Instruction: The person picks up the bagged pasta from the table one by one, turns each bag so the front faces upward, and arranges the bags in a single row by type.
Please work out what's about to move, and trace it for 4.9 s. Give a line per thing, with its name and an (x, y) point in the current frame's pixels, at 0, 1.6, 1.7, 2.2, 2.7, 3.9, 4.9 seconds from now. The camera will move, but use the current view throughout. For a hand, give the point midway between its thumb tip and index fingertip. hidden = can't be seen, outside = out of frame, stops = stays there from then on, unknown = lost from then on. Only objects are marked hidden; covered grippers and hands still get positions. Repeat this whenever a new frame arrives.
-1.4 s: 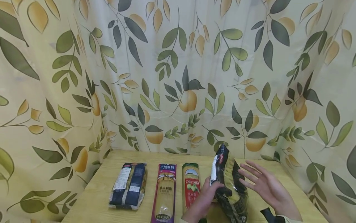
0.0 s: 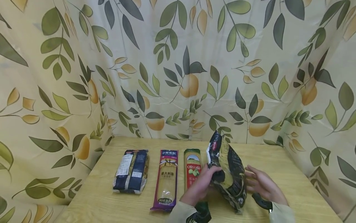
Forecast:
large black pasta bag: (227, 170) (226, 172) (227, 172) (230, 173) (234, 174) (236, 176) (237, 177)
left hand: (225, 164) (224, 168) (225, 170) (230, 175) (233, 177) (233, 176) (230, 174)
right hand: (254, 165) (245, 167) (246, 166) (252, 164) (260, 161) (273, 159) (273, 159)

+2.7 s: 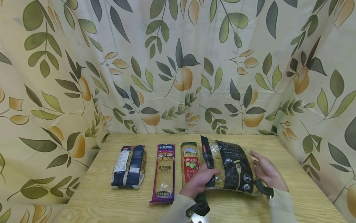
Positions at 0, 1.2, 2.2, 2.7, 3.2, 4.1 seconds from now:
left hand: (229, 168) (229, 168) (226, 166) (217, 159) (211, 150) (158, 143)
right hand: (254, 152) (268, 149) (267, 149) (272, 148) (269, 140) (212, 136)

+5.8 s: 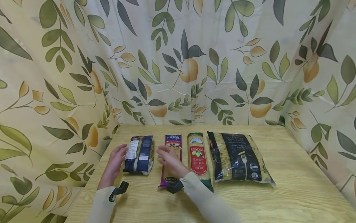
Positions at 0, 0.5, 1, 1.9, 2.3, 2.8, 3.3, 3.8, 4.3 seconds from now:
left hand: (133, 147) (135, 148) (137, 149) (142, 151) (145, 152) (150, 151) (155, 149) (153, 149) (143, 149)
right hand: (164, 149) (158, 154) (157, 154) (159, 154) (156, 152) (159, 150) (156, 148) (151, 147) (149, 148)

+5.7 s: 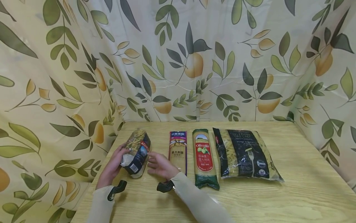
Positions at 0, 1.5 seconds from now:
left hand: (135, 146) (127, 152)
right hand: (155, 154) (148, 153)

